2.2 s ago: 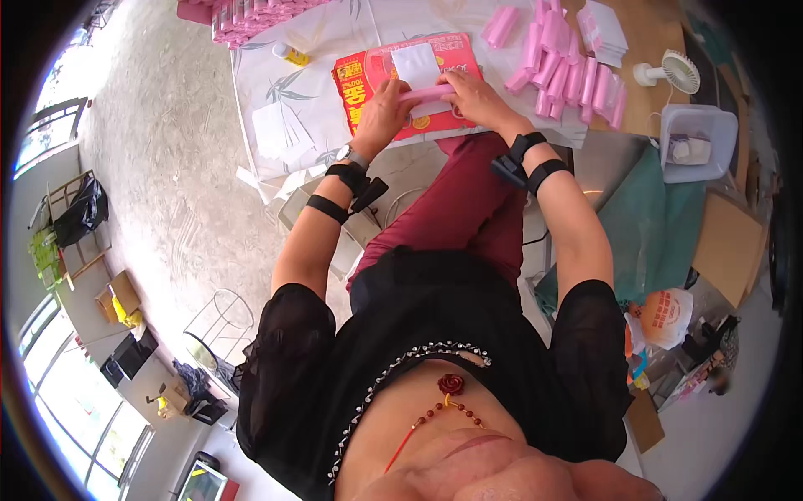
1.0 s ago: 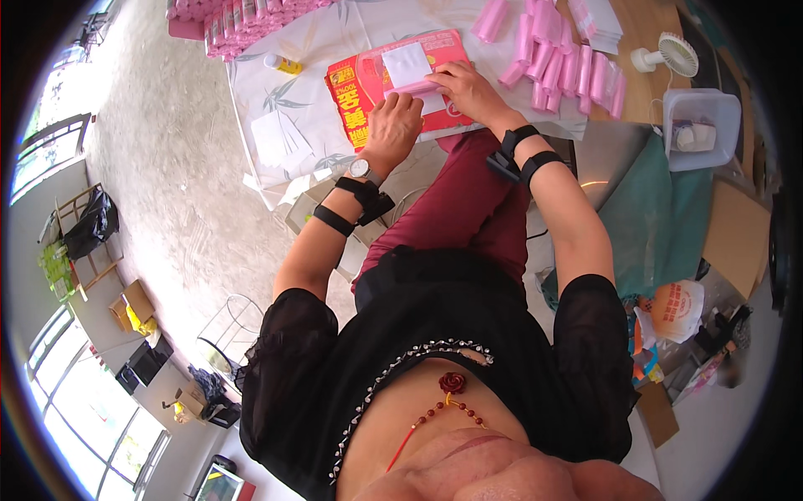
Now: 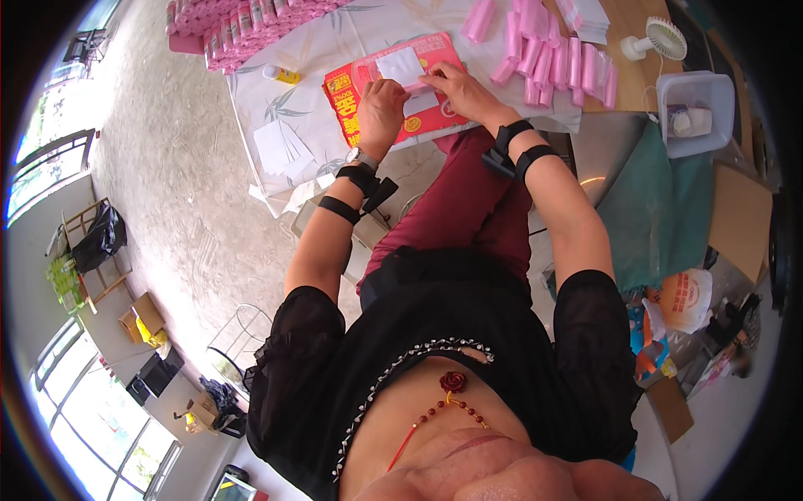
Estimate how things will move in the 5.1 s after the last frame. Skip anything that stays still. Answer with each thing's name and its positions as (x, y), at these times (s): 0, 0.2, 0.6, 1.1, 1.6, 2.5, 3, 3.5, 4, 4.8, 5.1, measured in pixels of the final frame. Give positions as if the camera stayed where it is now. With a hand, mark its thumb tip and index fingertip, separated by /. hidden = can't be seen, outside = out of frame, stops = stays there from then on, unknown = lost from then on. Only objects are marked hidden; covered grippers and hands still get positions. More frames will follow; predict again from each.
left hand: (407, 95)/(402, 92) (411, 91)/(401, 89) (406, 92)/(397, 87) (405, 91)/(395, 87) (405, 91)/(395, 88) (405, 91)/(395, 90) (405, 91)/(394, 84) (406, 105)/(415, 82) (405, 99)/(414, 83) (405, 91)/(411, 72) (403, 88)/(410, 74)
right hand: (442, 91)/(422, 79) (448, 90)/(427, 77) (439, 85)/(428, 72) (438, 84)/(429, 73) (439, 85)/(428, 72) (436, 85)/(429, 73) (422, 78)/(432, 72) (416, 79)/(423, 71) (424, 91)/(418, 80) (419, 84)/(413, 75) (427, 83)/(417, 73)

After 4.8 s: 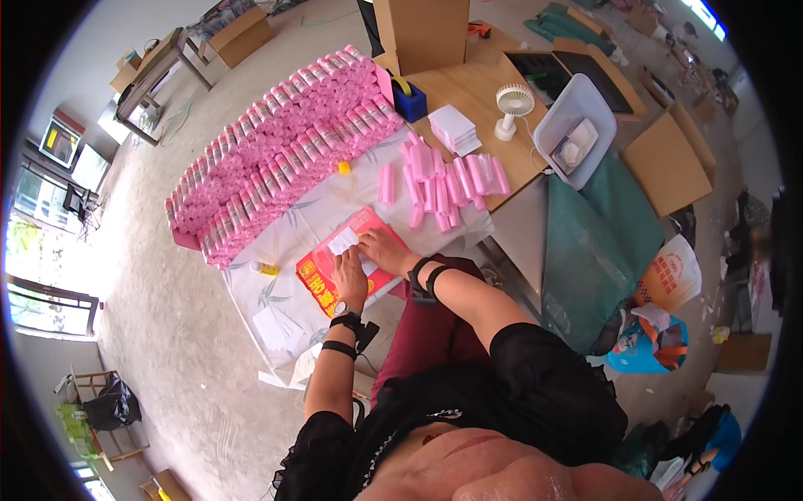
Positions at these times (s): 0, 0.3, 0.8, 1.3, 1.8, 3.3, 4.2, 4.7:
pink plastic bag roll: (355, 254) (354, 252) (361, 248) (331, 240) (294, 254) (401, 239) (401, 242) (402, 231)
white paper label with printed face: (344, 243) (344, 242) (348, 237) (342, 242) (309, 253) (396, 228) (396, 231) (400, 222)
left hand: (356, 263)/(354, 247) (353, 261)/(355, 249) (361, 255)/(361, 248) (335, 249)/(333, 240) (305, 268)/(296, 259) (400, 266)/(410, 233) (395, 267)/(405, 235) (398, 262)/(409, 225)
right hand: (364, 255)/(358, 249) (369, 251)/(360, 246) (379, 259)/(371, 256) (371, 276)/(365, 257) (342, 272)/(336, 258) (408, 257)/(406, 229) (404, 256)/(403, 229) (413, 246)/(408, 216)

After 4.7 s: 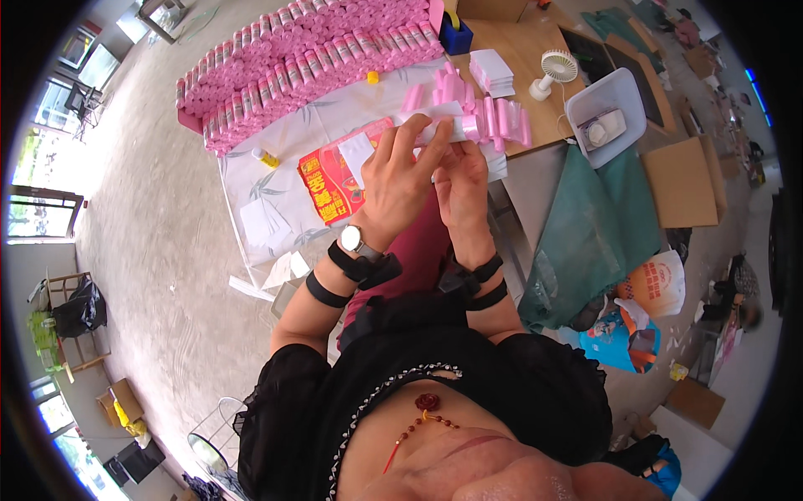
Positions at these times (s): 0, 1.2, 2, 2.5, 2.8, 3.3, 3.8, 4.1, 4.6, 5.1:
pink plastic bag roll: (435, 130) (448, 134) (453, 147) (459, 145) (463, 142) (467, 141) (467, 145) (471, 140) stops
white paper label with printed face: (435, 120) (443, 120) (449, 132) (459, 135) (465, 132) (468, 128) (470, 134) (475, 130) stops
left hand: (421, 160)/(447, 122) (449, 162)/(460, 124) (438, 168)/(466, 137) (434, 158)/(465, 135) (442, 153)/(470, 131) (450, 154)/(481, 131) (449, 157)/(479, 137) (456, 152)/(485, 132) (462, 150)/(490, 130) (465, 151)/(485, 128)
right hand: (442, 148)/(443, 120) (453, 146)/(451, 129) (456, 164)/(461, 136) (456, 156)/(459, 132) (461, 149)/(466, 127) (467, 150)/(475, 125) (470, 153)/(473, 135) (476, 146)/(480, 127) stops

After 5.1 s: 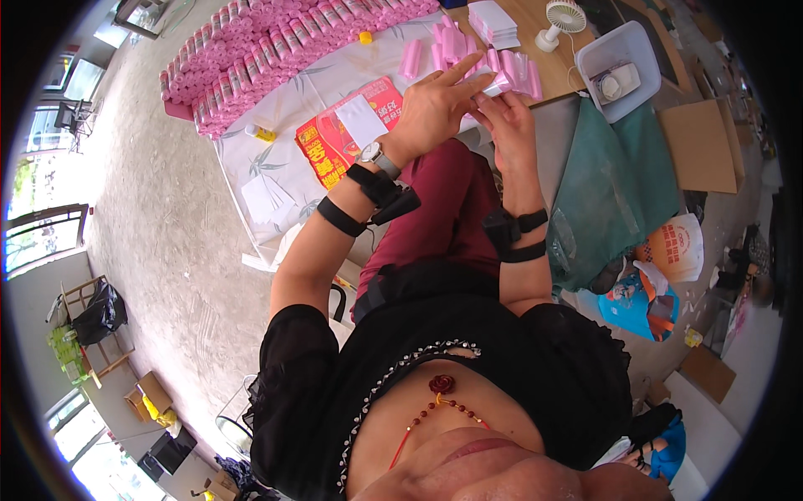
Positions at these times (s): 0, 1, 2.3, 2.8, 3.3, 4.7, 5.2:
pink plastic bag roll: (478, 88) (475, 91) (460, 90) (441, 100) (429, 109) (419, 138) (417, 140)
white paper label with printed face: (483, 83) (480, 87) (463, 88) (443, 94) (434, 105) (421, 135) (419, 137)
left hand: (471, 105)/(491, 79) (472, 106)/(490, 83) (461, 110)/(470, 82) (446, 113)/(419, 87) (428, 120)/(411, 107) (420, 147)/(412, 131) (419, 149)/(409, 135)
right hand: (479, 96)/(479, 79) (477, 98)/(474, 88) (463, 94)/(458, 92) (441, 98)/(435, 89) (439, 103)/(432, 85) (438, 136)/(428, 122) (436, 139)/(426, 123)

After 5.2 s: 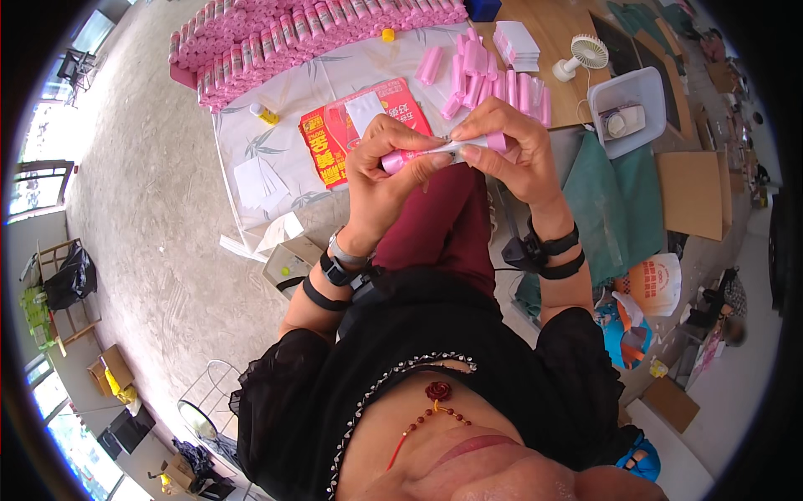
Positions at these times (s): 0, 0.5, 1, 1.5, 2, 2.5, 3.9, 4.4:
pink plastic bag roll: (444, 153) (445, 156) (438, 166) (432, 171) (420, 164) (424, 153) (380, 126) (378, 115)
white paper label with printed face: (447, 150) (448, 153) (439, 166) (432, 171) (423, 162) (425, 153) (380, 126) (379, 114)
left hand: (443, 162)/(436, 146) (441, 165)/(432, 147) (431, 187)/(428, 154) (424, 193)/(413, 159) (407, 183)/(382, 162) (388, 170)/(382, 141) (347, 131)/(350, 119) (370, 136)/(362, 105)
right hand: (464, 156)/(458, 138) (464, 156)/(458, 142) (459, 169)/(447, 148) (459, 184)/(452, 153) (453, 179)/(463, 151) (468, 154)/(466, 142) (411, 132)/(402, 108) (408, 118)/(403, 91)

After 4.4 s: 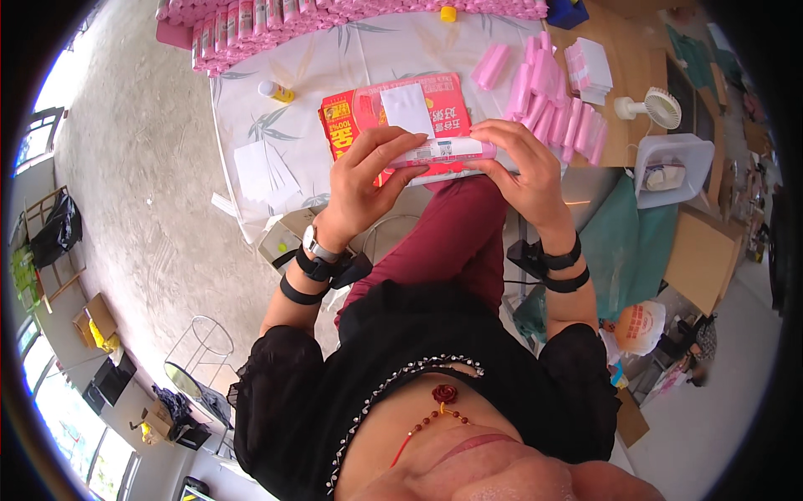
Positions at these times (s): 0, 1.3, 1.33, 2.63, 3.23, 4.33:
pink plastic bag roll: (438, 152) (461, 251) (460, 249) outside hidden hidden
white paper label with printed face: (439, 150) (464, 251) (463, 249) outside hidden hidden
left hand: (420, 171)/(420, 136) (428, 254)/(436, 245) (427, 253)/(435, 243) (374, 156)/(367, 140) (478, 90)/(479, 76) (511, 62)/(513, 53)
right hand: (472, 162)/(479, 133) (493, 263)/(525, 238) (494, 259)/(523, 237) outside (485, 176)/(496, 192) (577, 165)/(581, 156)

